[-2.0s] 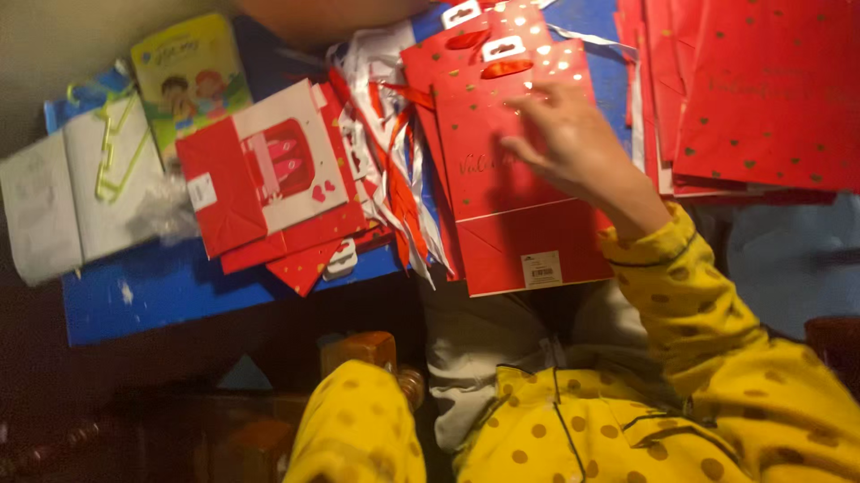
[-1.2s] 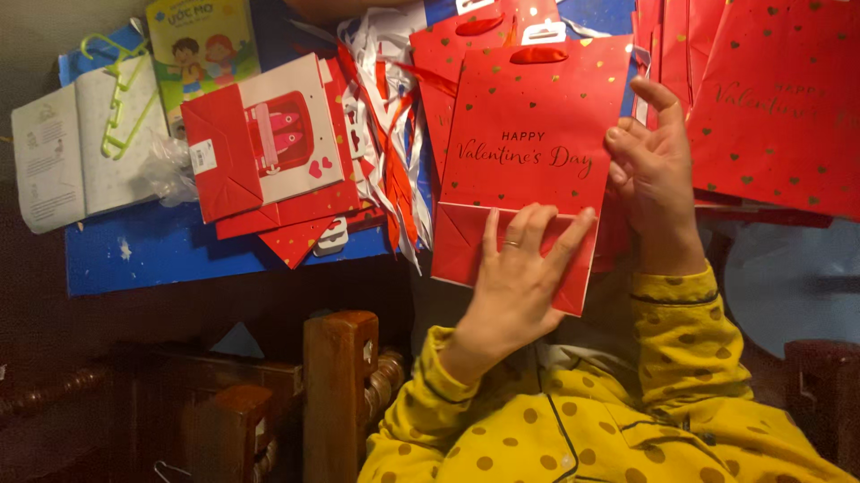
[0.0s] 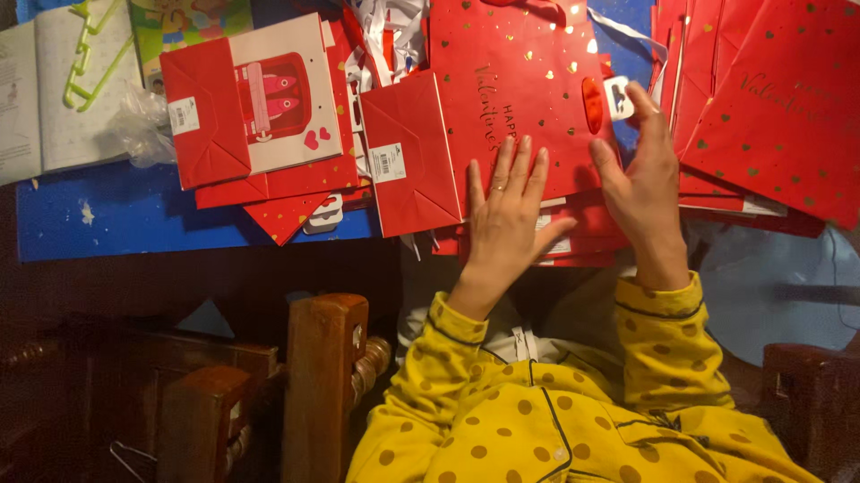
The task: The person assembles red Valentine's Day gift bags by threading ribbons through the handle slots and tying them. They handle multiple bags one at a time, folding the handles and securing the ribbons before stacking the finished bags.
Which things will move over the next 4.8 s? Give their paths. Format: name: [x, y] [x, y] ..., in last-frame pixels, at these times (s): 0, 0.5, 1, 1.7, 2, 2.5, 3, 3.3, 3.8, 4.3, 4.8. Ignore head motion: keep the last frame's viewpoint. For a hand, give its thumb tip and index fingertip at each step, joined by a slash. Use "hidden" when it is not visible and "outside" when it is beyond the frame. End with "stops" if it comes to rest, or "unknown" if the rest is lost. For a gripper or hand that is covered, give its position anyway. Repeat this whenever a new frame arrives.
red Valentine's gift bag with gold hearts: [517, 137] [607, 83] [455, 154] stops
cream and red gift bag with car picture: [419, 152] [509, 67] stops
red ribbon handle: [591, 105] [564, 124] [537, 143] [512, 140] [528, 131] [532, 133] [530, 133] [525, 135] [525, 144] [516, 139] [516, 140]
left hand: [568, 219]/[538, 149] [573, 227]/[536, 181] [534, 151]/[514, 127] [499, 144]/[499, 150] [530, 135]/[514, 119] [525, 130]/[519, 128] [522, 133]/[514, 133] [520, 137]/[513, 136] [517, 149]/[512, 146] [505, 139]/[502, 137] [505, 138]/[503, 140]
right hand: [599, 138]/[641, 86] [659, 149]/[729, 98] [573, 167]/[592, 121] [556, 134]/[590, 88] [565, 143]/[588, 106] [579, 148]/[597, 111] [535, 157]/[557, 104] [530, 158]/[558, 97] [528, 165]/[530, 149] [527, 155]/[529, 148] [527, 156]/[529, 145]

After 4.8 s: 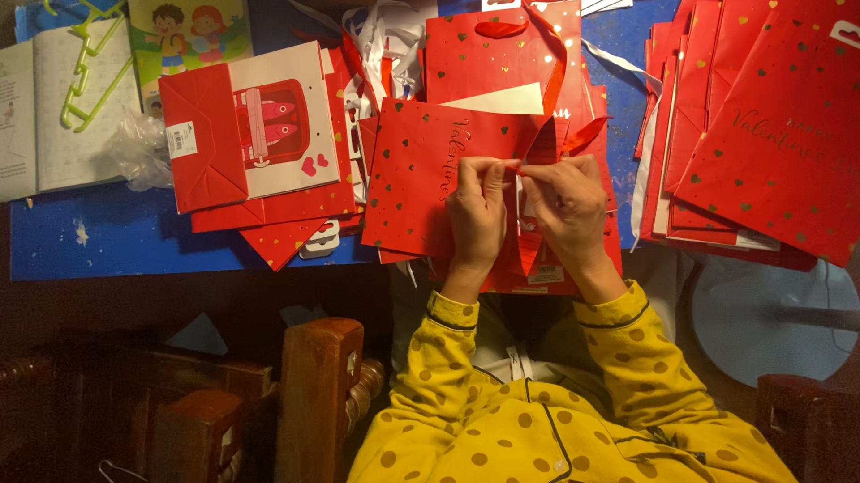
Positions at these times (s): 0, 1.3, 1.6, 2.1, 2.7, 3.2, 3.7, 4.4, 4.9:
red ribbon handle: [512, 168] [523, 169] [518, 167] [509, 182] [504, 184] [502, 178] [496, 183] [510, 171] [497, 177]
left hand: [502, 161]/[500, 162] [529, 172]/[524, 156] [508, 165]/[506, 162] [529, 171]/[520, 164] [522, 171]/[513, 169] [527, 173]/[514, 163] [526, 172]/[516, 162] [527, 172]/[515, 146] [496, 163]/[493, 162]
right hand: [523, 179]/[525, 169] [535, 180]/[539, 173] [537, 178]/[539, 169] [535, 177]/[541, 169] [535, 176]/[537, 169] [535, 178]/[536, 171] [531, 179]/[534, 169] [526, 189]/[534, 188] [531, 185]/[538, 170]

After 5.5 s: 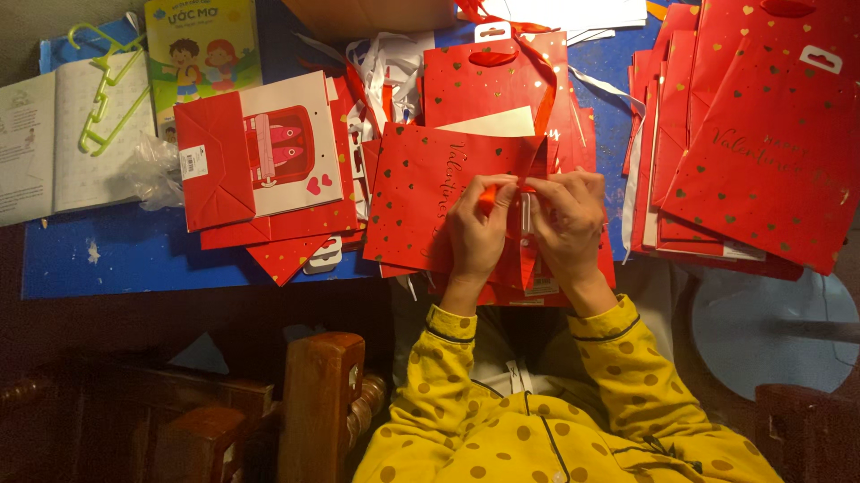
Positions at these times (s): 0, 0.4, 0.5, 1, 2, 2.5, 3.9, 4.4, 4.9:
red ribbon handle: [489, 196] [493, 198] [491, 198] [494, 196] [499, 203] [506, 209] [515, 215] stops

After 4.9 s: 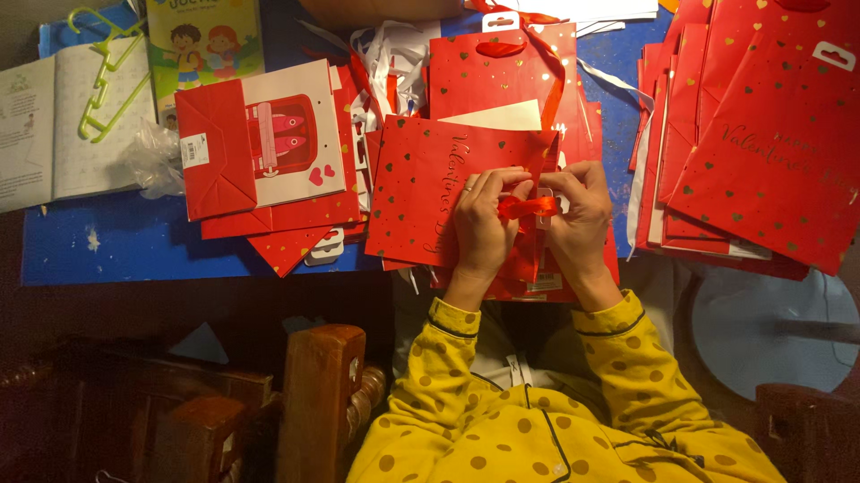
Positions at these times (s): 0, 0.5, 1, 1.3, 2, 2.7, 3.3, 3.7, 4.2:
red Valentine's gift bag with gold hearts: [454, 192] [456, 189] [457, 186] [459, 186] [465, 188] [468, 178] [465, 184] [516, 184] [588, 184]
red ribbon handle: [524, 207] [521, 200] [521, 176] [521, 172] [473, 209] [438, 159] [450, 167] [495, 177] [575, 181]
left hand: [529, 182]/[524, 174] [521, 179]/[515, 178] [524, 183]/[519, 169] [526, 178]/[520, 168] [450, 165]/[412, 136] [536, 188]/[525, 185] [536, 204]/[528, 200] [581, 221]/[573, 214] [640, 242]/[639, 236]
right hand: [531, 194]/[540, 176] [533, 185]/[537, 172] [534, 183]/[539, 169] [544, 183]/[544, 163] [566, 161]/[562, 148] [561, 193]/[553, 177] [548, 210]/[547, 198] [589, 226]/[594, 223] [641, 252]/[650, 246]

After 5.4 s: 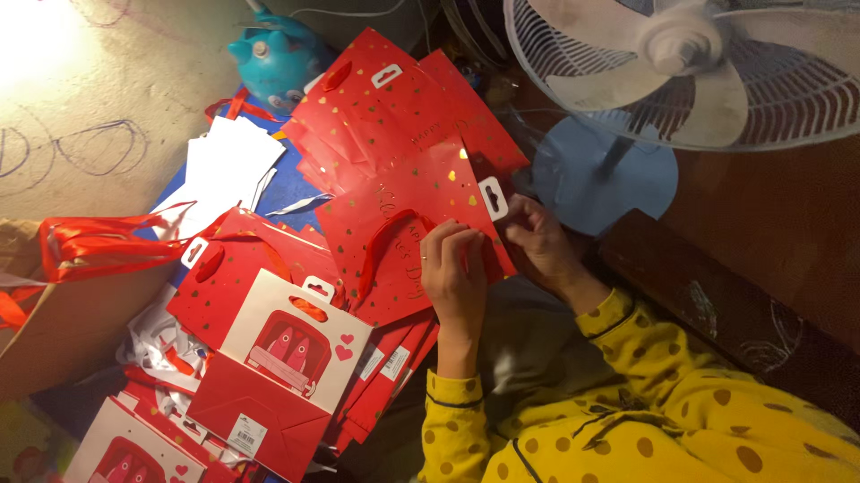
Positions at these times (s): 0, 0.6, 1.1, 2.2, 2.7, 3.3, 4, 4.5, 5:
red Valentine's gift bag with gold hearts: [414, 231] [411, 233] [354, 235] [320, 308] [314, 307] [318, 299] stops
red ribbon handle: [390, 225] [375, 231] [308, 239] [284, 330] [296, 337] [307, 341] [313, 337] [321, 332] [323, 334]
left hand: [475, 233]/[468, 231] [478, 242]/[474, 238] [449, 257]/[440, 251] [368, 281]/[356, 285] [369, 289]/[359, 292] [374, 280]/[365, 283] [348, 282]/[323, 281] [346, 305]/[334, 303] [380, 284]/[366, 272]
right hand: [502, 227]/[503, 219] [496, 234]/[483, 222] [478, 233]/[464, 232] [389, 265]/[371, 265] [392, 270]/[377, 268] [385, 263]/[369, 260] [391, 259]/[376, 255] [395, 251]/[375, 247] [397, 257]/[376, 256]

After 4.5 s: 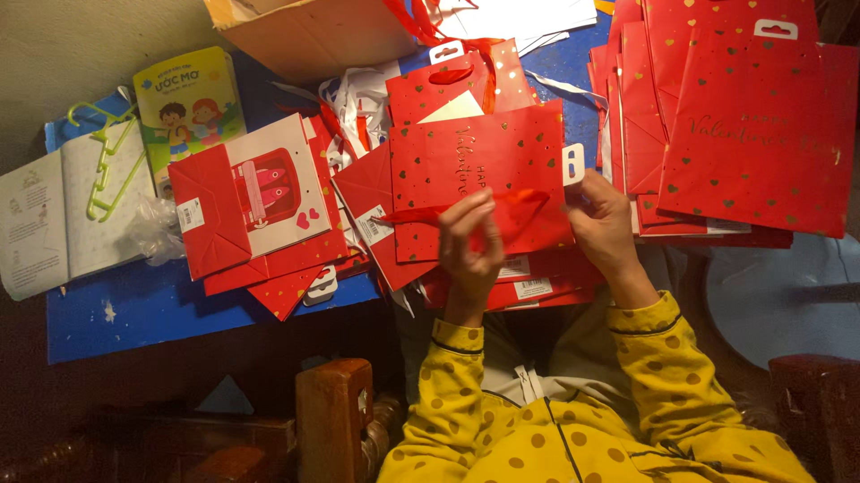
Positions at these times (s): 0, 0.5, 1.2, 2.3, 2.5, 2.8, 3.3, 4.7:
red ribbon handle: [457, 211] [459, 215] [474, 185] [468, 190] [468, 190] [466, 200] [465, 203] [544, 207]
left hand: [493, 209]/[488, 198] [538, 217]/[542, 199] stops
right hand: [563, 201]/[552, 183] [561, 208]/[548, 192] [571, 213]/[549, 199] [568, 217]/[562, 207] [563, 216]/[562, 210] [567, 218]/[554, 212] [560, 217]/[552, 196] [569, 213]/[559, 198]

